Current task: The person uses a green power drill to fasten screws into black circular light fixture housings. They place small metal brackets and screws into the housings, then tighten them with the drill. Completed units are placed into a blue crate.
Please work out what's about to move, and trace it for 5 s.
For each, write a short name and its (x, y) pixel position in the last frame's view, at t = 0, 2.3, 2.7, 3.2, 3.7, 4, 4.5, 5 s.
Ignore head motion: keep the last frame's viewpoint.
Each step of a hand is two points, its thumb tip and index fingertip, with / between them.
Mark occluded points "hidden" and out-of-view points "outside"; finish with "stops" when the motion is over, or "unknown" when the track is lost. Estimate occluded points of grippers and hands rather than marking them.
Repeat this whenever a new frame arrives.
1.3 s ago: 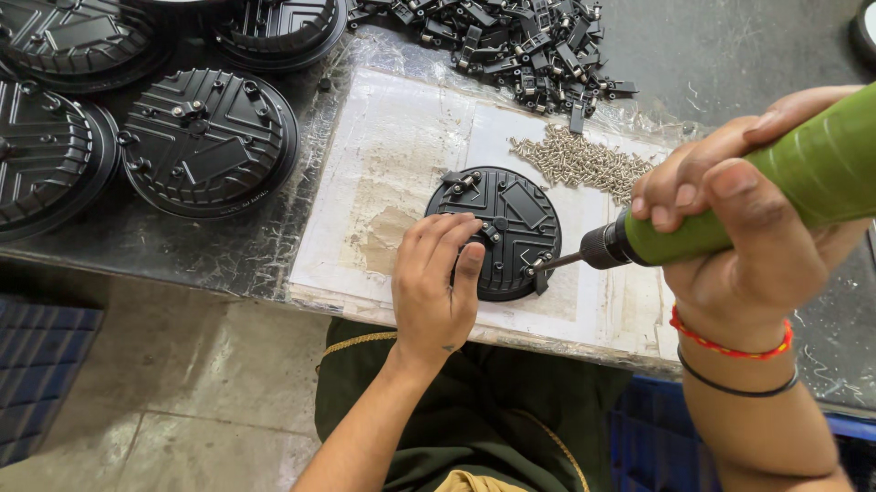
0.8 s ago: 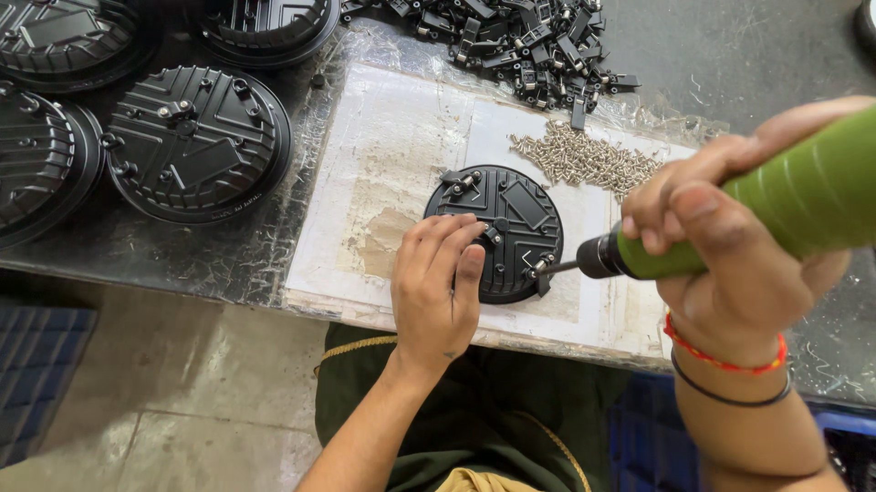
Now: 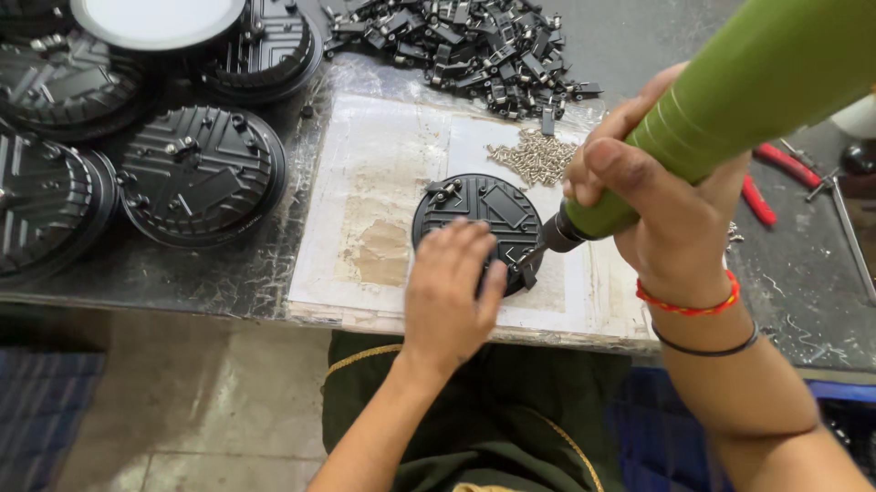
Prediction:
green power drill: (712, 109) outside outside outside outside outside outside (714, 73)
black round light housing with white face: (159, 11) (159, 11) (198, 5) (206, 4) (358, 48) (482, 226) (474, 226) (465, 224)
left hand: (501, 262)/(487, 234) (415, 159)/(409, 132) (219, 42)/outside (240, 12)/outside (330, 97)/(298, 55) (436, 211)/(420, 185) (457, 172)/(454, 155) (452, 110)/(442, 103)
right hand: (602, 142)/(639, 112) (752, 279)/(744, 273) (708, 275)/(704, 273) (688, 272)/(688, 272) (660, 260)/(662, 263) (691, 258)/(688, 250) (674, 81)/outside (576, 131)/(609, 75)

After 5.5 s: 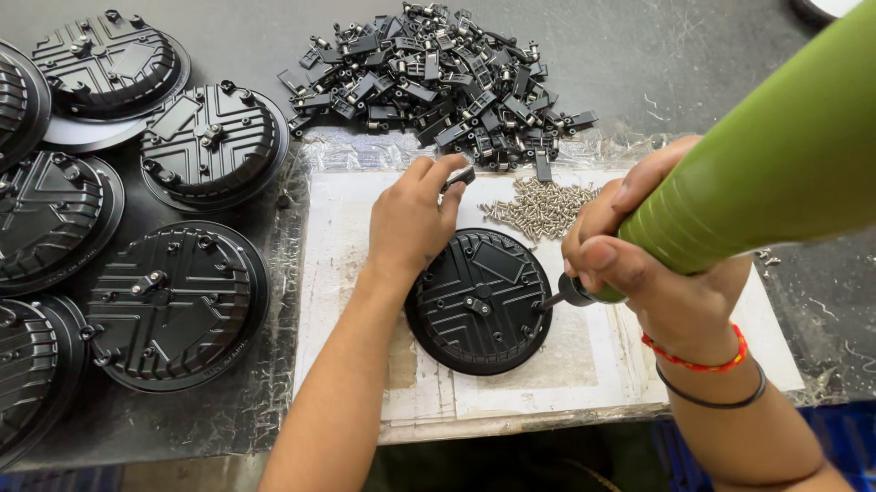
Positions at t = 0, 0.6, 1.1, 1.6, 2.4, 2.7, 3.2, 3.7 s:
green power drill: (753, 164) (799, 237) (767, 246) (773, 212) (755, 117) stops
small black spring bracket: (458, 178) (447, 193) (451, 191) (453, 192) (439, 190) (386, 163) (546, 410) (594, 342)
left hand: (460, 188)/(458, 161) (456, 207)/(450, 183) (459, 201)/(451, 182) (462, 202)/(454, 183) (438, 200)/(440, 181) (379, 178)/(395, 163) (532, 410)/(541, 422) (472, 400)/(487, 402)
right hand: (596, 239)/(642, 192) (658, 302)/(692, 236) (662, 301)/(681, 228) (636, 303)/(661, 246) (539, 374)/(542, 333) (548, 412)/(545, 370) (551, 435)/(535, 398) (593, 361)/(590, 334)

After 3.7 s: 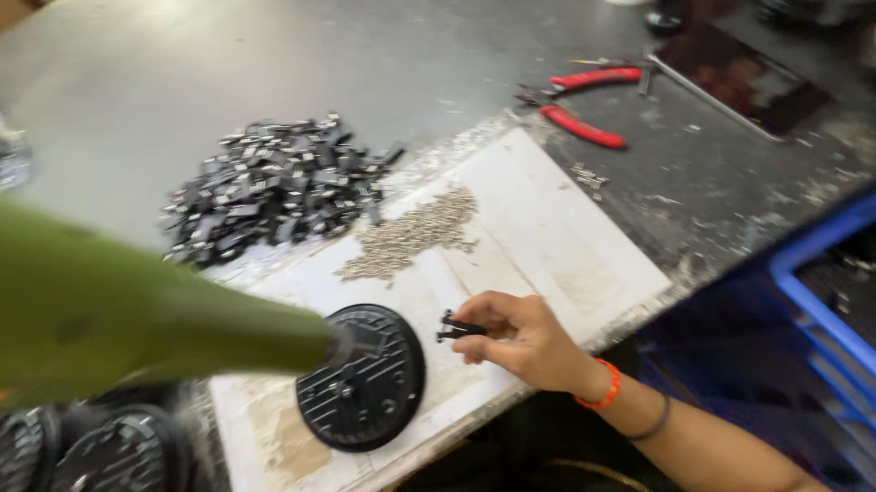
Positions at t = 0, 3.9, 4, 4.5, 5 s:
small black spring bracket: (461, 328) (460, 322) (462, 315) (452, 376) (451, 387)
right hand: (465, 345)/(458, 323) (462, 341)/(456, 317) (469, 333)/(463, 311) (464, 389)/(459, 375) (469, 384)/(458, 371)

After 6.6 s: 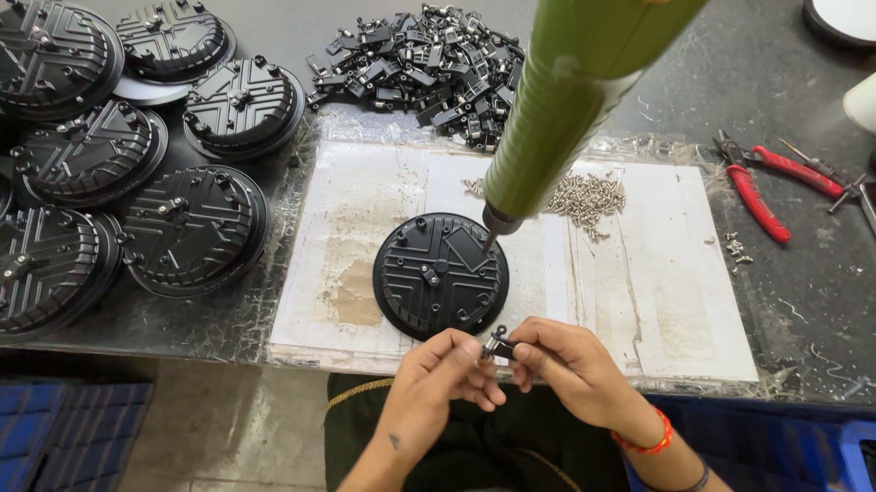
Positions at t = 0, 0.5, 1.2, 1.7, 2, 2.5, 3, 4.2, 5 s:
green power drill: (568, 96) (568, 96) (568, 96) (568, 96) (568, 96) (568, 96) (568, 96) (618, 118) (656, 217)
black round light housing with white face: (441, 276) (441, 276) (441, 276) (442, 281) (459, 284) (454, 267) stops
small black spring bracket: (500, 346) (496, 341) (490, 322) (487, 321) (483, 337) (476, 322) (476, 321) (478, 317) (479, 313)
small silver screw: hidden hidden hidden hidden hidden hidden (519, 231) (490, 301) (488, 300)
left hand: (472, 344)/(487, 357) (487, 339)/(470, 342) (472, 299)/(469, 288) (474, 316)/(473, 317) (480, 330)/(473, 327) (478, 313)/(462, 314) (481, 312)/(466, 313) stops
right hand: (520, 348)/(507, 356) (507, 346)/(509, 357) (482, 340)/(513, 332) (496, 313)/(488, 299) (525, 309)/(510, 291) (512, 228)/(512, 221) (526, 239)/(524, 228) (570, 85)/(598, 75) (610, 199)/(642, 185)

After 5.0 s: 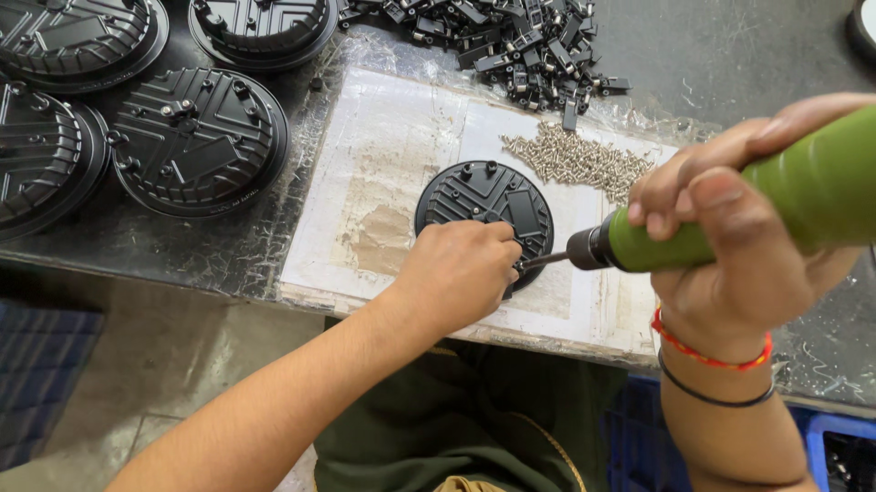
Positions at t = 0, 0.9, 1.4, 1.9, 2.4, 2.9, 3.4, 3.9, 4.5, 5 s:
green power drill: (766, 198) (807, 102) outside stops
black round light housing with white face: (483, 227) (478, 232) (477, 244) stops
small silver screw: hidden hidden hidden hidden (534, 195) (538, 199) (540, 199) (494, 273) (493, 278) (489, 281)
left hand: (510, 275)/(497, 272) (496, 289)/(490, 223) (513, 289)/(498, 265) (493, 291)/(486, 272) (475, 284)/(469, 256) (459, 262)/(452, 245) (425, 216)/(425, 220) stops
right hand: (725, 172)/(762, 162) (694, 155)/(717, 111) (633, 169)/(608, 160) (550, 197)/(549, 192) (540, 206)/(545, 203) (546, 209)/(543, 200) (544, 211)/(544, 205) (501, 292)/(511, 280) (491, 295)/(501, 285) (498, 297)/(508, 289)

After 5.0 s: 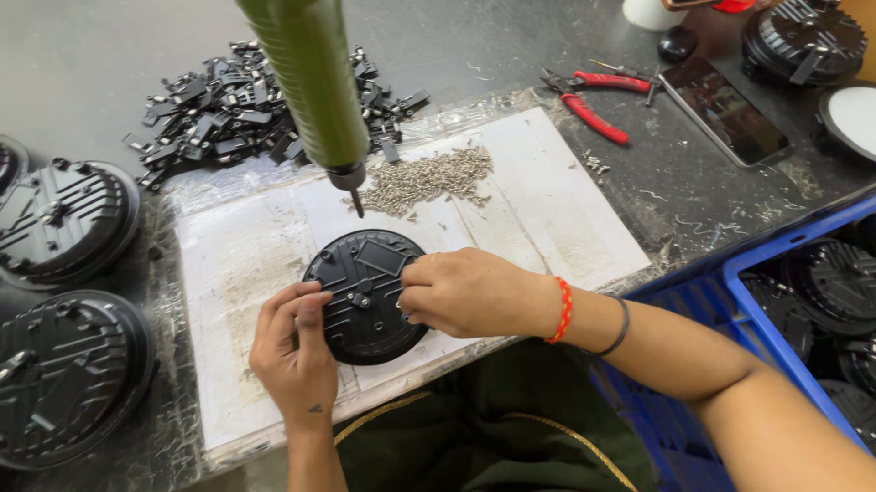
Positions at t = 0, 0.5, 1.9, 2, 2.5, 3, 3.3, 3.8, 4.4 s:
green power drill: (312, 82) (312, 82) (455, 92) (481, 90) (489, 91) (494, 95) (493, 89) (449, 73) (419, 16)
left hand: (311, 294)/(324, 293) (323, 287)/(332, 290) (315, 292)/(323, 292) (320, 288)/(324, 289) (329, 282)/(333, 288) (329, 280)/(333, 288) (330, 279)/(334, 288) (332, 280)/(335, 286) (445, 312)/(363, 296)
right hand: (419, 323)/(423, 311) (424, 317)/(419, 305) (374, 185)/(374, 125) (390, 195)/(393, 139) (399, 211)/(410, 175) (399, 222)/(406, 180) (401, 225)/(408, 183) (376, 208)/(378, 169) (442, 293)/(425, 268)

